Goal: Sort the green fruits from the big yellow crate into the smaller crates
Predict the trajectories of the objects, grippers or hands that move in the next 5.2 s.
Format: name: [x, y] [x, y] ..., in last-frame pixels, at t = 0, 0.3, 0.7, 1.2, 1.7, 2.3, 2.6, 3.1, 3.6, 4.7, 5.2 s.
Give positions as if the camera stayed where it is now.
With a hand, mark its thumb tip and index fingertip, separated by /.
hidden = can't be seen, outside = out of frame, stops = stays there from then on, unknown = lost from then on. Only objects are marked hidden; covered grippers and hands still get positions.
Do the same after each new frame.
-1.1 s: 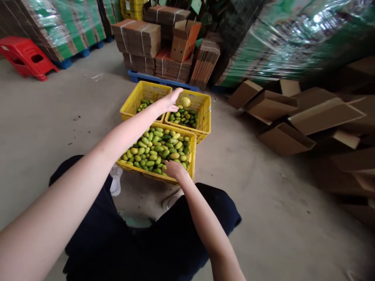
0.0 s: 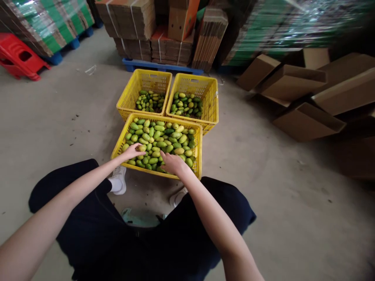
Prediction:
small yellow mango: [141, 148] [157, 146] [197, 134] [216, 135] [215, 133] [179, 140] [165, 139] [158, 132] [157, 132] [166, 136] [168, 139]
large green mango: hidden hidden hidden [173, 163] [174, 157] [160, 134] [156, 137] [150, 130] [149, 130] [179, 128] [180, 129]
left hand: [145, 154]/[145, 148] [158, 142]/[161, 144] [161, 163]/[163, 161] [174, 168]/[175, 163] [176, 162]/[175, 152] [160, 121]/[169, 133] [153, 128]/[158, 138] [144, 120]/[149, 124] [146, 120]/[149, 120] [167, 141]/[167, 129] [170, 153]/[171, 131]
right hand: [162, 165]/[160, 152] [154, 148]/[152, 136] [189, 135]/[199, 125] [208, 134]/[213, 126] [209, 132]/[211, 129] [182, 129]/[172, 137] [166, 127]/[165, 140] [158, 120]/[156, 130] [155, 123]/[155, 130] [191, 120]/[169, 123] [193, 120]/[168, 125]

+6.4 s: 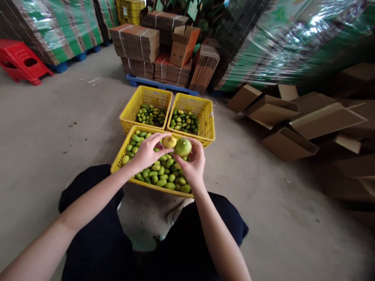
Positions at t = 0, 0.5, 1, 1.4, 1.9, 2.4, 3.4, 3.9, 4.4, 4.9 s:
small yellow mango: [169, 142] [169, 147] [168, 140] [164, 135] [154, 138] [165, 140] [162, 140] [154, 132] stops
large green mango: [183, 148] [184, 150] [179, 150] [183, 148] [177, 148] [181, 150] [180, 152] [183, 141] [181, 140] [177, 144]
left hand: [173, 150]/[171, 136] [173, 155]/[171, 142] [173, 147]/[170, 139] [160, 131]/[165, 134] [152, 123]/[157, 137] [172, 148]/[170, 136] [161, 136]/[165, 139] [153, 123]/[160, 126] [156, 126]/[160, 124] [155, 125]/[159, 122]
right hand: [174, 153]/[186, 140] [175, 153]/[188, 143] [178, 149]/[179, 145] [183, 141]/[183, 143] [184, 138]/[176, 141] [188, 139]/[181, 141] [185, 139]/[181, 142] [192, 132]/[184, 127] [189, 130]/[183, 126] [184, 134]/[180, 128]

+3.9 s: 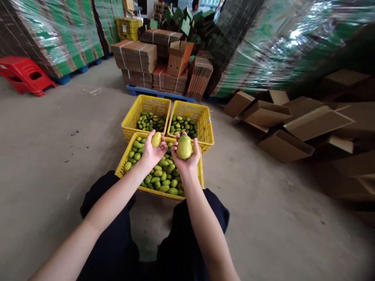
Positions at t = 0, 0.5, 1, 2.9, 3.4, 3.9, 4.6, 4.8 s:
small yellow mango: [156, 139] [159, 139] [157, 139] [163, 118] hidden hidden hidden hidden
large green mango: [184, 147] [182, 145] [179, 149] [190, 166] [172, 178] [188, 135] hidden hidden
left hand: [156, 130]/[162, 133] [158, 133]/[162, 131] [158, 132]/[161, 129] [139, 124]/[139, 125] [138, 180]/[138, 184] [138, 179]/[138, 183] [129, 170]/[133, 166] [126, 169]/[133, 165]
right hand: [193, 137]/[185, 133] [189, 136]/[184, 132] [185, 140]/[181, 135] [190, 157]/[190, 158] [171, 172]/[169, 172] [194, 132]/[191, 132] [171, 175]/[170, 173] [172, 186]/[172, 180]

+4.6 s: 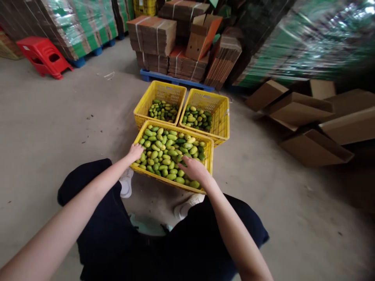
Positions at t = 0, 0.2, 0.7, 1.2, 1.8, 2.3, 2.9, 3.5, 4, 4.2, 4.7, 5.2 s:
round yellow-green mango: hidden hidden hidden [193, 161] [203, 163] [206, 145] [194, 136] [190, 136] [189, 135] [190, 134] [191, 134] [184, 137]
oblong green mango: hidden hidden hidden hidden [161, 132] [181, 136] [181, 135] [176, 136] [176, 134] [175, 133] [173, 124] [172, 129]
left hand: [140, 156]/[143, 153] [137, 156]/[143, 152] [158, 159]/[160, 149] [162, 148]/[164, 144] [164, 148]/[167, 138] [179, 146]/[183, 127] [177, 139]/[186, 128] [179, 147]/[178, 125] [179, 143]/[180, 126] [178, 142]/[181, 124] [174, 128]/[175, 118] [175, 119]/[178, 125]
right hand: [180, 166]/[180, 163] [181, 176]/[181, 171] [175, 157]/[176, 158] [190, 152]/[191, 153] [205, 158]/[200, 154] [203, 150]/[207, 136] [187, 142]/[196, 130] [188, 135]/[189, 131] [189, 134]/[190, 130] [184, 139]/[192, 127] [196, 132]/[193, 128] [186, 129]/[185, 133]

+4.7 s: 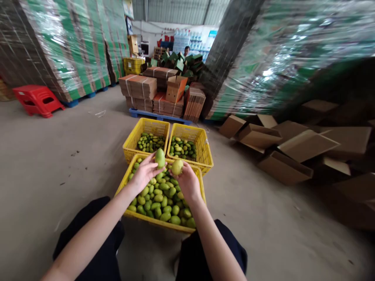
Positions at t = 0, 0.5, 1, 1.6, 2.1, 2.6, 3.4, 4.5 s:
round yellow-green mango: [177, 167] [171, 170] [172, 176] [173, 172] [177, 173] [177, 174] [177, 175] [181, 186]
oblong green mango: [160, 158] [159, 163] [155, 168] [156, 165] [152, 162] [154, 165] [154, 165] [159, 170]
left hand: [161, 162]/[161, 153] [161, 154]/[164, 159] [160, 158]/[161, 161] [155, 156]/[161, 157] [153, 155]/[157, 157] [154, 157]/[158, 157] [155, 157]/[157, 158] [165, 161]/[165, 164]
right hand: [180, 165]/[178, 161] [172, 163]/[171, 166] [173, 164]/[175, 167] [176, 160]/[171, 165] [176, 161]/[175, 166] [175, 160]/[175, 167] [176, 161]/[175, 167] [179, 174]/[179, 177]

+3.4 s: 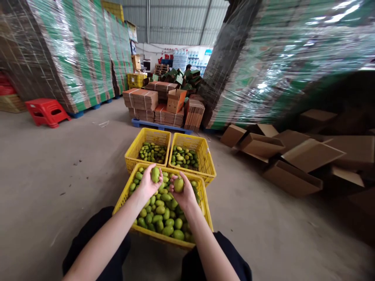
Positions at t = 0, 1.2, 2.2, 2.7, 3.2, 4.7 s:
round yellow-green mango: [179, 184] [183, 196] [198, 208] [191, 196] [185, 193] [181, 200]
oblong green mango: [155, 174] [160, 179] [161, 182] [175, 187] [173, 192] [158, 192]
left hand: [156, 166]/[158, 167] [166, 170]/[166, 173] [159, 178]/[162, 173] [179, 199]/[176, 183] [176, 202]/[175, 186] [159, 181]/[165, 183]
right hand: [178, 171]/[176, 176] [180, 184]/[180, 187] [199, 203]/[199, 202] [185, 202]/[192, 193] [181, 198]/[184, 188] [185, 183]/[176, 191]

